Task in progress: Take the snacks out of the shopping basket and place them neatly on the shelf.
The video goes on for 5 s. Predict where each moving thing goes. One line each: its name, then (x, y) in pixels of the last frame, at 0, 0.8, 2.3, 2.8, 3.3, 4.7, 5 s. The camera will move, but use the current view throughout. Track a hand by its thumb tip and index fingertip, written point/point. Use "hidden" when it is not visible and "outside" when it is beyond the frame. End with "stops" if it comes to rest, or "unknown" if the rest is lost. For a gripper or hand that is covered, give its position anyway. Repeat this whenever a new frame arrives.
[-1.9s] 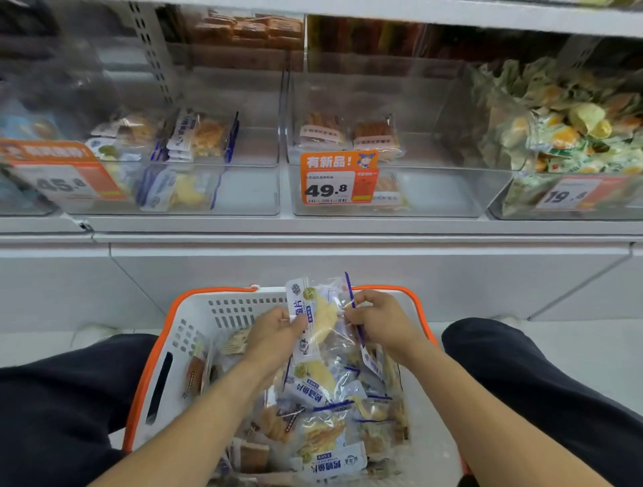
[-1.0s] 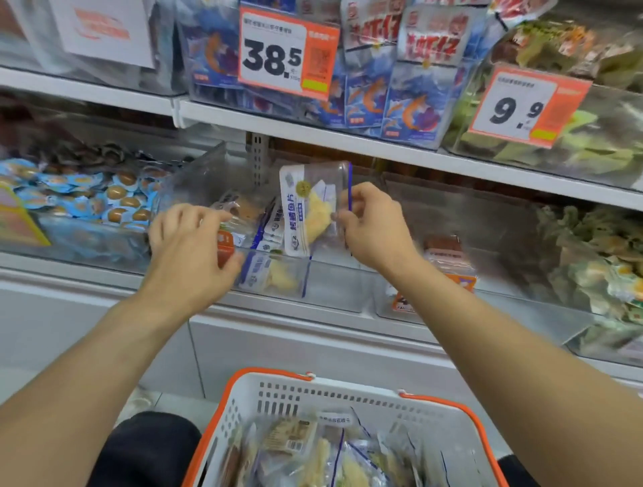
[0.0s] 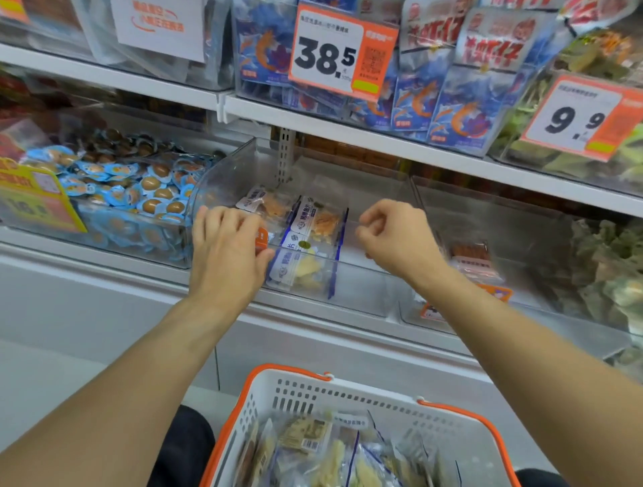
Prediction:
white and blue fish fillet packet: hidden hidden (385, 240) (311, 260) (305, 261) stops
clear packet of orange snack strips: hidden hidden hidden hidden hidden outside (394, 445)
left hand: (270, 254)/(257, 233) outside/(326, 464) (295, 246)/(299, 233) (256, 259)/(246, 223) (255, 257)/(243, 226) outside/(328, 483) (374, 458)/(366, 462)
right hand: (364, 227)/(363, 228) outside (398, 292)/(431, 233) (333, 270)/(339, 263) (323, 276)/(343, 273) outside (411, 430)/(408, 436)

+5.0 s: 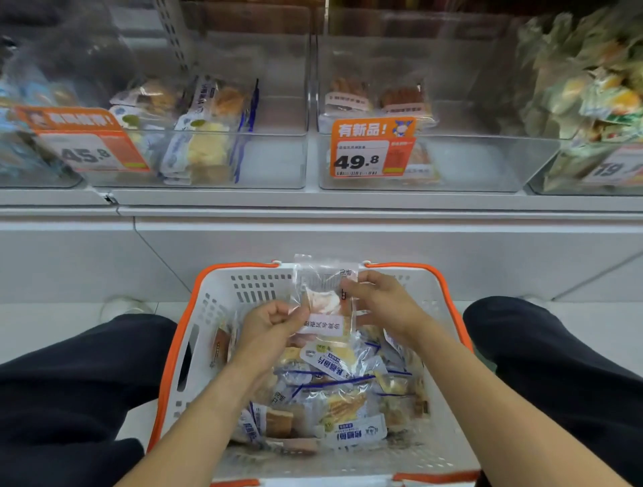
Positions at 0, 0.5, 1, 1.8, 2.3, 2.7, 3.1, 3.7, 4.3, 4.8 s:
clear packet of orange snack strips: (325, 298) (454, 130) (455, 107) (426, 154) stops
white and blue packet of browned fish fillet: (346, 412) (346, 412) (346, 412) (346, 412) (346, 412) (352, 413) (367, 383) (341, 258) (293, 161) (173, 70)
left hand: (307, 312)/(303, 317) (334, 159)/(320, 136) (355, 167)/(313, 71) (352, 170)/(312, 79) (346, 295)/(345, 290) (330, 401)/(333, 386) (333, 368)/(327, 369) (314, 259)/(316, 266) (245, 133)/(245, 131) (127, 147)/(94, 114)
right hand: (339, 283)/(342, 289) (446, 173)/(459, 145) (454, 115)/(485, 84) (464, 109)/(475, 99) (381, 328)/(389, 325) (371, 402)/(367, 386) (373, 357)/(373, 360) (369, 259)/(364, 258) (330, 213)/(333, 187) (218, 103)/(228, 90)

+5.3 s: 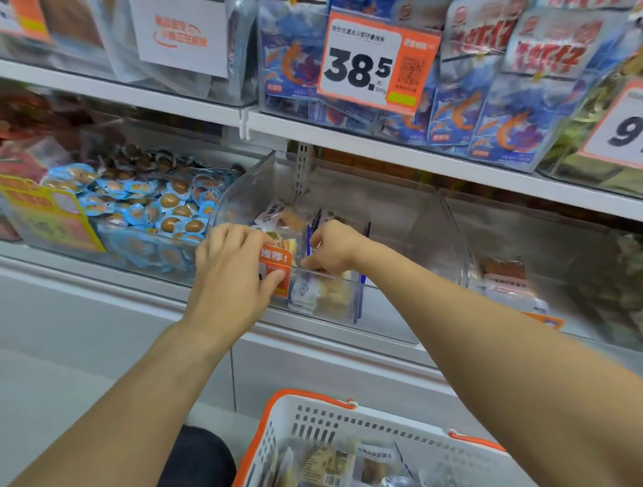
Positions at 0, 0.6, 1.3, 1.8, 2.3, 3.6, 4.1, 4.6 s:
white and blue packet of browned fish fillet: (287, 249) (278, 245) (267, 240) stops
white and blue fish fillet packet: hidden hidden outside outside (436, 444) (336, 234) stops
left hand: (283, 272)/(266, 246) (292, 255)/(285, 238) outside outside (411, 399)/(407, 387) (284, 280)/(283, 262) (300, 275)/(300, 247) outside
right hand: (298, 261)/(316, 259) (408, 279)/(403, 272) outside outside/(441, 474) (450, 485)/(461, 421) (345, 238)/(364, 243) (439, 278)/(438, 273) outside

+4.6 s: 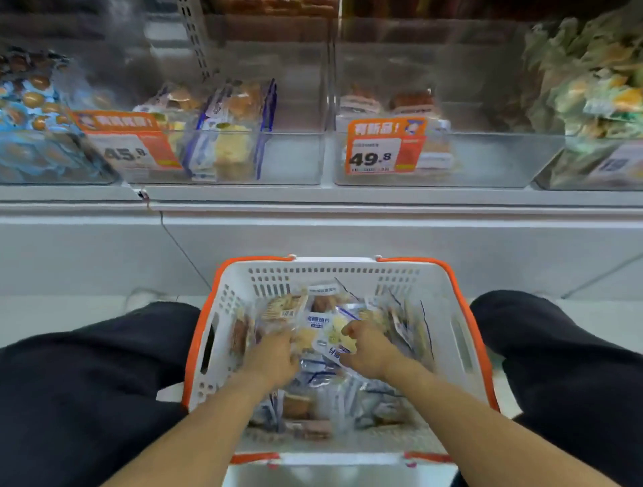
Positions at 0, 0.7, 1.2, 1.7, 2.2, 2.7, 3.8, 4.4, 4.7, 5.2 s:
white and blue fish fillet packet: (339, 335) (331, 341) (317, 280) (285, 90) (278, 118) (292, 120) (297, 121) (297, 121) (297, 121) hidden
white and blue fish fillet packet: hidden hidden hidden hidden hidden hidden (319, 385) (346, 316) (323, 271) (278, 146)
left hand: (298, 351)/(296, 339) (330, 326)/(328, 326) (283, 264)/(297, 277) (244, 137)/(240, 114) (245, 165)/(236, 140) (242, 170)/(239, 142) (311, 390)/(305, 365) (318, 316)/(301, 312) (303, 278)/(288, 266) (249, 142)/(244, 110)
right hand: (340, 355)/(344, 331) (312, 356)/(311, 337) (310, 331)/(318, 276) (302, 140)/(309, 117) (304, 102)/(300, 106) (304, 133)/(294, 118) (323, 387)/(329, 382) (371, 285)/(369, 287) (353, 265)/(350, 253) (286, 205)/(285, 163)

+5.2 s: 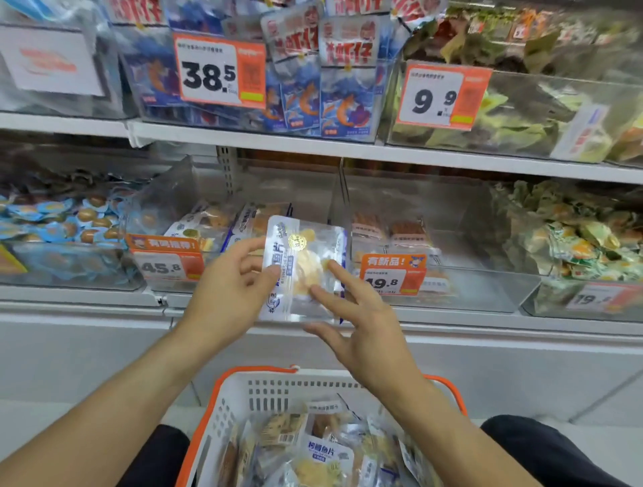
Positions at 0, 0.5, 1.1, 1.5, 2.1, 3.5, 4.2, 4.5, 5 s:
white and blue fish fillet packet: (303, 270) (305, 212) (303, 225) stops
clear packet of orange snack strips: hidden hidden hidden hidden hidden (337, 427) (485, 247) (469, 226) (434, 270)
left hand: (280, 267)/(279, 241) (289, 235)/(284, 221) (284, 251)/(273, 227) (283, 252)/(267, 230) (264, 289)/(268, 285) (309, 430)/(308, 434) (380, 253)/(367, 224) (378, 275)/(344, 221) (372, 269)/(341, 226)
right hand: (307, 323)/(309, 285) (316, 238)/(309, 226) (312, 248)/(298, 213) (312, 244)/(304, 217) (313, 292)/(303, 270) (351, 401)/(362, 381) (493, 278)/(513, 245) (478, 240)/(498, 215) (432, 264)/(454, 271)

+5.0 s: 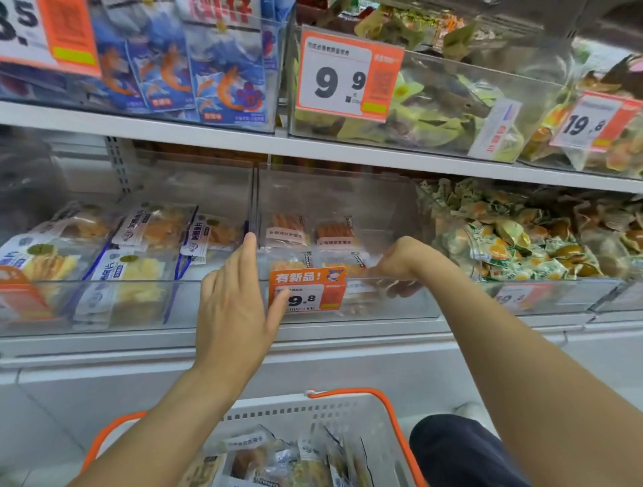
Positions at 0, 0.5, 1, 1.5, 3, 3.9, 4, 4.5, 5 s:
clear packet of orange snack strips: hidden hidden outside outside (439, 256) (377, 249) (374, 245) (379, 240) (379, 240)
left hand: (287, 290)/(247, 239) (277, 373)/(289, 357) outside outside (375, 266)/(363, 241) (316, 305)/(315, 289) (317, 302)/(315, 288) (331, 314)/(339, 308) outside
right hand: (359, 275)/(382, 281) (331, 383)/(330, 373) outside outside (438, 287)/(453, 262) (390, 267)/(391, 255) (399, 266)/(393, 253) (405, 277)/(401, 266) outside

